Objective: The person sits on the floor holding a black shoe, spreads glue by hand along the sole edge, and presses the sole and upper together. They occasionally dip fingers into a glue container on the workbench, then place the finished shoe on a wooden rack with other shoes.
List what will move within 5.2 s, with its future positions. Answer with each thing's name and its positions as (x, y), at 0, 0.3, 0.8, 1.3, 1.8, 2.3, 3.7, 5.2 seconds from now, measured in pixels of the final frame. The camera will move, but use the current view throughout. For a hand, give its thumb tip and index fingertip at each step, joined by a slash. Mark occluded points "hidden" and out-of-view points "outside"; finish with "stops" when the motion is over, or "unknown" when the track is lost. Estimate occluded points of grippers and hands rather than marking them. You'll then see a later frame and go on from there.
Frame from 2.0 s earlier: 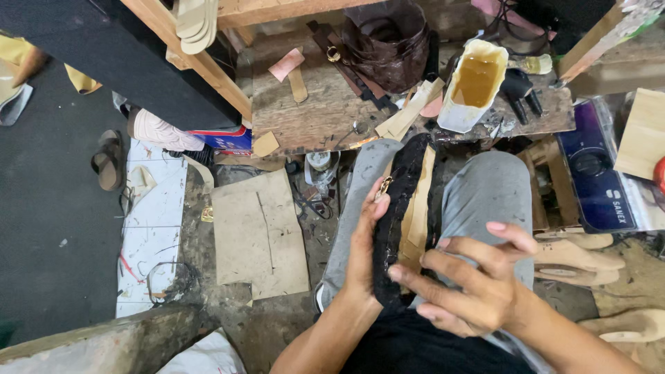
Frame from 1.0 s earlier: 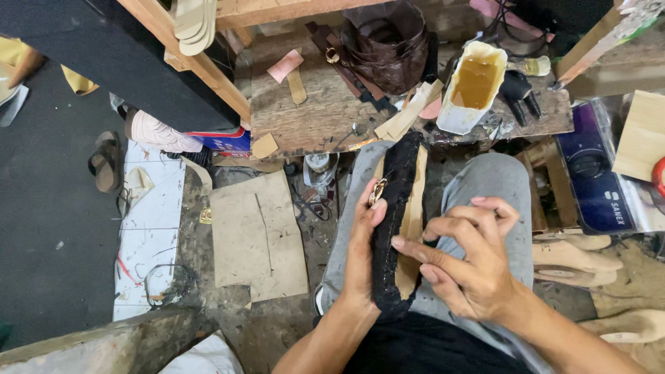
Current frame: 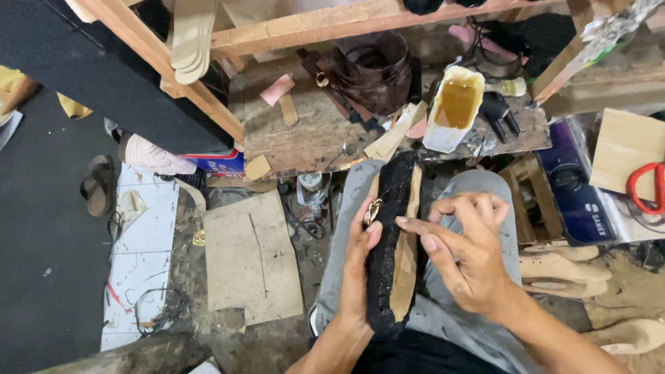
black shoe with gold buckle and exposed tan underside: (393, 243) (422, 246) (387, 221) (387, 231) (403, 221) (404, 226) (403, 230) (402, 225)
left hand: (373, 230)/(375, 197) (349, 229)/(409, 198) (401, 262)/(337, 185) (416, 260)/(355, 205) (417, 247)/(381, 219) (424, 254)/(387, 230) (423, 257)/(387, 225) (423, 252)/(388, 225)
right hand: (430, 243)/(411, 225) (546, 164)/(497, 136) (540, 176)/(488, 152) (429, 128)/(445, 99) (489, 212)/(442, 194) (466, 292)/(421, 234) (451, 286)/(414, 247) (501, 279)/(427, 240)

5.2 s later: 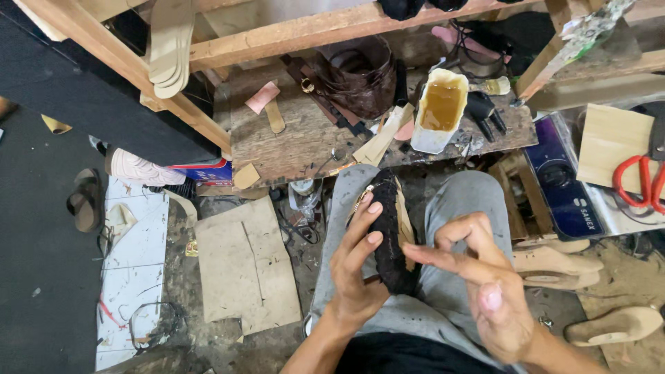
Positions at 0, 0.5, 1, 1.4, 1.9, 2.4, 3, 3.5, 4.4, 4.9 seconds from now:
black shoe with gold buckle and exposed tan underside: (392, 232) (395, 237) (397, 240) (398, 243) (399, 248) (404, 257) (409, 261) (408, 259) (393, 246) (392, 246)
left hand: (414, 257)/(377, 234) (417, 262)/(382, 240) (416, 265)/(377, 236) (416, 267)/(381, 236) (418, 277)/(379, 235) (427, 290)/(386, 233) (431, 302)/(390, 231) (427, 294)/(394, 239) (409, 277)/(390, 243) (411, 278)/(389, 245)
right hand: (491, 286)/(418, 247) (462, 287)/(416, 243) (451, 304)/(409, 256) (437, 306)/(409, 259) (427, 304)/(404, 263) (435, 309)/(403, 261) (430, 307)/(409, 267) (439, 299)/(415, 265) (443, 302)/(421, 274) (443, 312)/(419, 277)

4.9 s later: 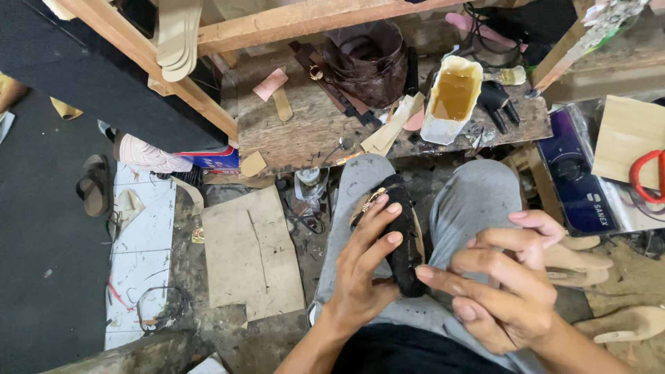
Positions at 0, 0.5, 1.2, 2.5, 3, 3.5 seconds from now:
left hand: (418, 269)/(397, 235) (422, 271)/(399, 240) (424, 273)/(398, 236) (416, 267)/(392, 236) (408, 281)/(363, 215) (405, 283)/(359, 203)
right hand: (451, 303)/(427, 268) (453, 290)/(424, 259) (455, 295)/(425, 265) (451, 295)/(425, 263) (468, 121)/(464, 101) (427, 112)/(443, 99)

